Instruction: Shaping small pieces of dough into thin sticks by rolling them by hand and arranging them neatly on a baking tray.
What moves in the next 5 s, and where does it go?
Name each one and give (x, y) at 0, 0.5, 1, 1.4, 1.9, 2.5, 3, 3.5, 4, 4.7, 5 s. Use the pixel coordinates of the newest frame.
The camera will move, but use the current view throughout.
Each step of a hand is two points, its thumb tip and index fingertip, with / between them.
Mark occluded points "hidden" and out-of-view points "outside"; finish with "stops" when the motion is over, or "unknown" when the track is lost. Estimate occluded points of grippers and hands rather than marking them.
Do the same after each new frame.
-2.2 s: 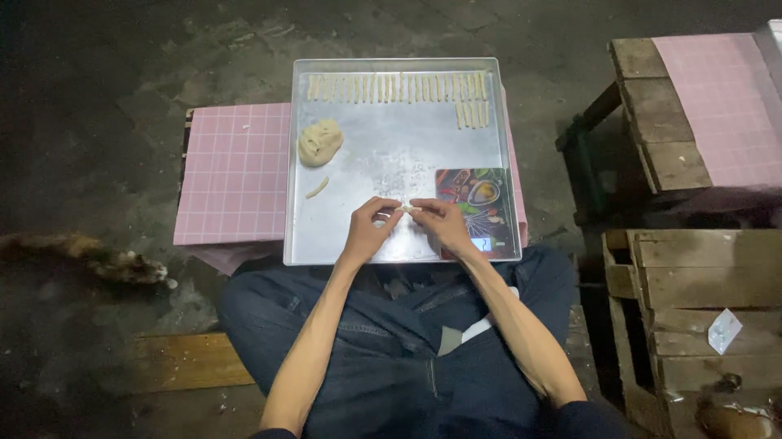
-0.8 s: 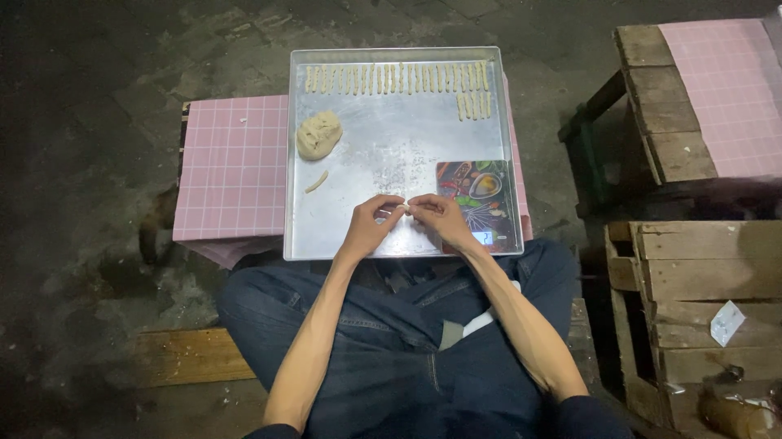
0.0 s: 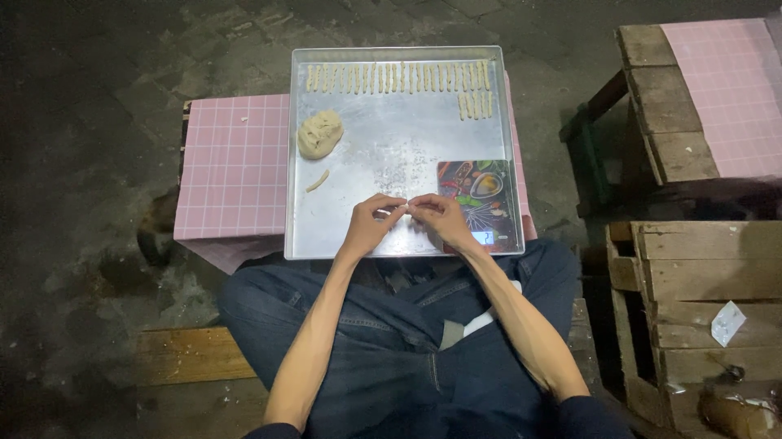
twisted dough stick: (407, 207) (405, 206) (404, 206) (405, 206) (401, 202) (404, 201) (416, 184) (436, 134) (442, 115) stops
left hand: (405, 210)/(406, 203) (406, 216)/(406, 200) (406, 213)/(403, 198) (400, 208)/(398, 199) (399, 204)/(394, 193) (399, 201)/(395, 192) (417, 176)/(417, 170) (434, 125)/(436, 118) (436, 101)/(437, 97) stops
right hand: (408, 210)/(410, 203) (407, 210)/(411, 199) (409, 211)/(407, 202) (407, 213)/(410, 191) (404, 212)/(405, 200) (406, 206)/(402, 196) (449, 177)/(451, 167) (477, 168)/(475, 164) stops

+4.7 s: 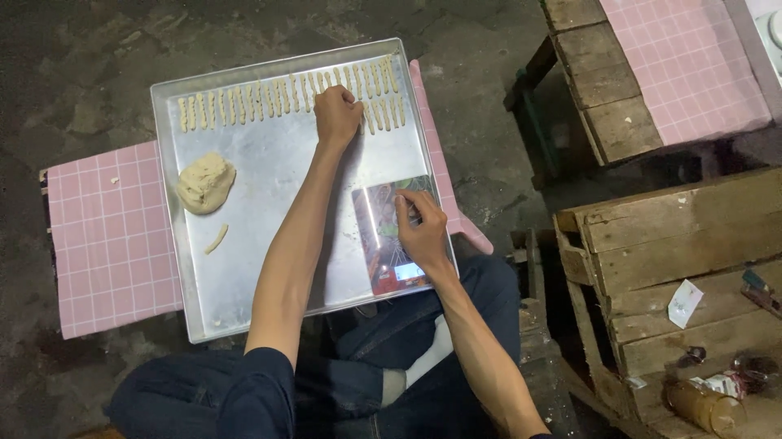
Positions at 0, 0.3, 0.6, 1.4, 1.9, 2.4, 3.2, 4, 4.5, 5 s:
small strip of dough: (217, 239) (217, 239) (217, 239) (230, 240) (402, 230) (404, 235) (397, 234) (295, 250) (298, 234) (300, 220)
left hand: (355, 106)/(351, 102) (353, 103)/(351, 102) (341, 104)/(340, 106) (232, 233)/(230, 235) (408, 225)/(406, 217) (286, 240)/(284, 229) (239, 241)/(237, 232) (234, 242)/(230, 232) (229, 246)/(225, 236) (229, 245)/(224, 234)
right hand: (399, 197)/(394, 195) (400, 197)/(396, 196) (401, 198)/(397, 196) (401, 227)/(398, 226) (451, 207)/(446, 205) (450, 208)/(445, 205) (399, 234)/(401, 231) (286, 284)/(303, 252) (267, 201)/(294, 165) (280, 240)/(303, 201)

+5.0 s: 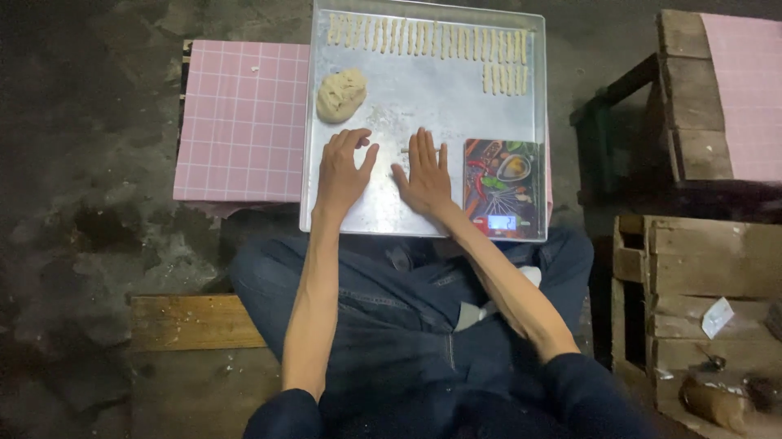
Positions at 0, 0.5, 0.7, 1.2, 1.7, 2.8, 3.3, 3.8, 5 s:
small strip of dough: (415, 150) (422, 170) (426, 167) (430, 167) (434, 165) (426, 164) (439, 174) (441, 174) (432, 173)
left hand: (377, 145)/(372, 135) (405, 168)/(403, 157) (415, 172)/(417, 166) (426, 170)/(425, 168) (432, 169)/(429, 170) (454, 195)/(436, 164) (435, 176)/(433, 174) (438, 175)/(437, 174) (427, 175)/(425, 173)
right hand: (394, 162)/(414, 137) (438, 182)/(444, 161) (433, 173)/(435, 163) (433, 169)/(431, 168) (438, 170)/(434, 165) (458, 166)/(459, 159) (447, 176)/(447, 176) (443, 175)/(444, 175) (437, 173)/(434, 175)

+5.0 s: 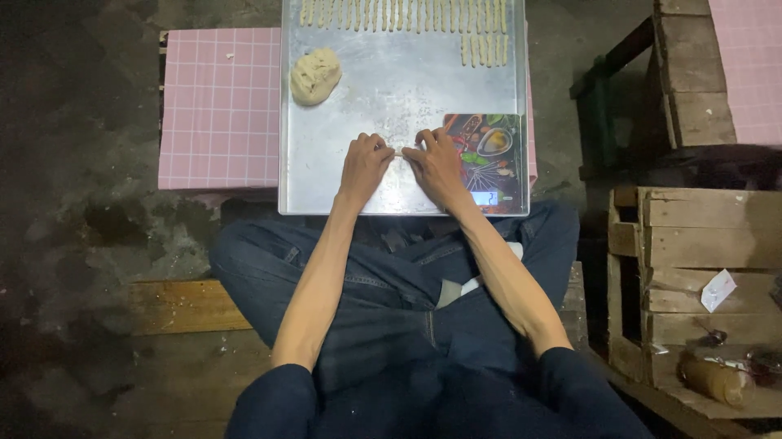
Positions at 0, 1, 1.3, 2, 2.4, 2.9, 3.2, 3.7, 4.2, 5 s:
small strip of dough: (398, 152) (395, 131) (396, 134) (399, 147) (396, 135) (396, 138) (396, 117) (397, 153) (395, 131) (401, 147)
left hand: (394, 155)/(393, 153) (429, 141)/(407, 111) (430, 143)/(404, 112) (432, 173)/(408, 144) (428, 150)/(406, 119) (431, 168)/(416, 131) (431, 127)/(414, 93) (428, 183)/(413, 157) (428, 146)/(416, 114) (414, 168)/(388, 143)
right hand: (404, 152)/(402, 155) (436, 132)/(432, 120) (436, 132)/(435, 120) (429, 138)/(429, 130) (432, 135)/(431, 126) (431, 134)/(430, 126) (434, 133)/(433, 124) (429, 134)/(429, 126) stops

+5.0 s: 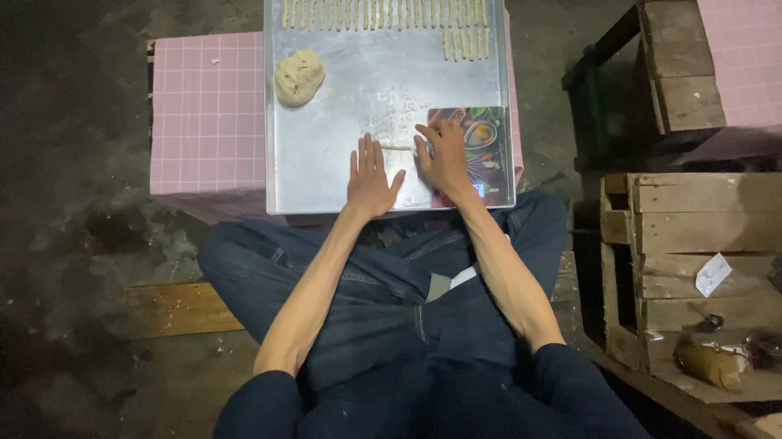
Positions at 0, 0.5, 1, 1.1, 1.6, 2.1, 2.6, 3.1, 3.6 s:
small strip of dough: (389, 148) (383, 135) (388, 156) (387, 155) (384, 125) (384, 153) (378, 135) (379, 143) (381, 146)
left hand: (402, 168)/(376, 144) (399, 152)/(372, 122) (402, 193)/(377, 168) (405, 191)/(378, 166) (397, 138)/(371, 111) (398, 184)/(376, 161) (411, 152)/(391, 122) (413, 171)/(395, 141) (371, 160)/(366, 134)
right hand: (414, 136)/(414, 129) (414, 136)/(414, 128) (410, 137)/(410, 130) (411, 137)/(410, 129) (410, 138)/(410, 131) (409, 139)/(409, 131) (410, 138)/(410, 130) (406, 142)/(408, 132) (399, 150)/(400, 147)

